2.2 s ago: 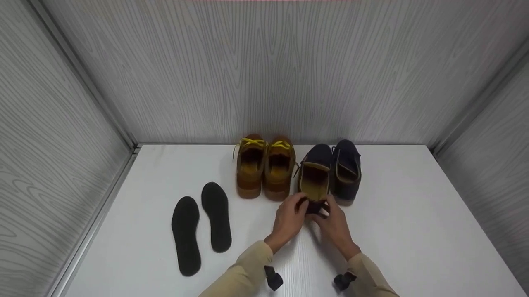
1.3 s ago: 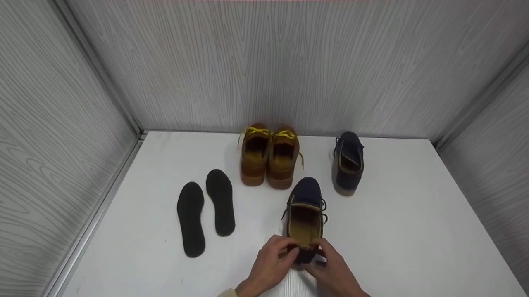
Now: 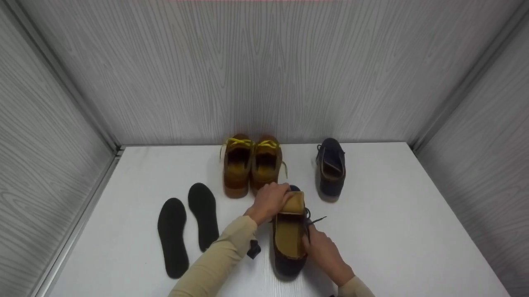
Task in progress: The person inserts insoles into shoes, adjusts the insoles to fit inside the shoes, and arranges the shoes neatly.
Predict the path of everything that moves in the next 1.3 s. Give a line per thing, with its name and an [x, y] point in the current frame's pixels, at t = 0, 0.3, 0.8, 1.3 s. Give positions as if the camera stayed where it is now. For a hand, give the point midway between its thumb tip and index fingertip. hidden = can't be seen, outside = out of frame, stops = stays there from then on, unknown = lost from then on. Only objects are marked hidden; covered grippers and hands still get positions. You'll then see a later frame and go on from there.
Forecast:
left hand: [288, 189] [288, 191] [270, 204] [268, 223]

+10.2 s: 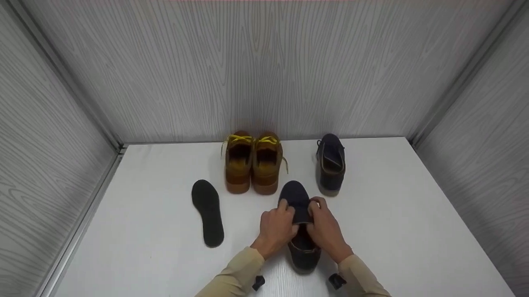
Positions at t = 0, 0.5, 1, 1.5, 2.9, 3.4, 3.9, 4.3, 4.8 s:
navy blue loafer: [300, 225] [302, 226] [301, 224] [305, 187] [299, 159] stops
navy blue loafer: [330, 164] [330, 164] [330, 164] [330, 164] [331, 160] [333, 164] [335, 190] [329, 208] [325, 220]
left hand: [288, 215] [287, 213] [296, 238] [299, 203] [311, 192] [304, 205] [292, 216] [289, 220] [291, 223]
right hand: [307, 212] [304, 213] [307, 238] [307, 202] [328, 170] [326, 178] [332, 208] [325, 230] [318, 246]

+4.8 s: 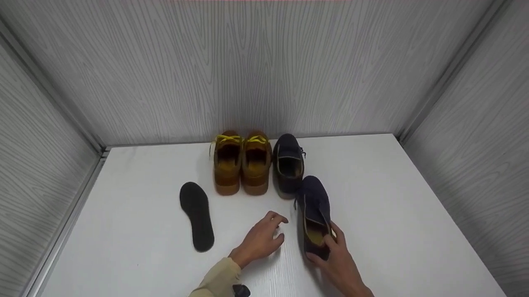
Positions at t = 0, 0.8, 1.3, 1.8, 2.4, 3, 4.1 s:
navy blue loafer: [316, 219] [316, 221] [318, 222] [317, 222] [317, 221] [314, 222] [289, 230]
left hand: [282, 223] [313, 208] [315, 195] [311, 178] [297, 192] [298, 225] [240, 200]
right hand: [309, 246] [322, 215] [325, 217] [326, 219] [340, 204] [315, 191] [309, 223]

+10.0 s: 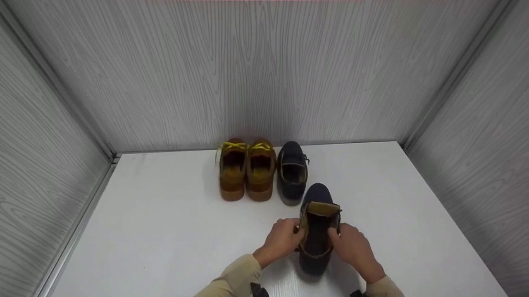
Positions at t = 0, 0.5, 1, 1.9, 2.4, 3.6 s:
navy blue loafer: [317, 229] [322, 233] [322, 232] [322, 232] [322, 232] [325, 222]
left hand: [300, 227] [306, 224] [311, 212] [311, 219] [310, 220] [313, 227]
right hand: [329, 230] [336, 217] [330, 213] [330, 219] [328, 218] [327, 233]

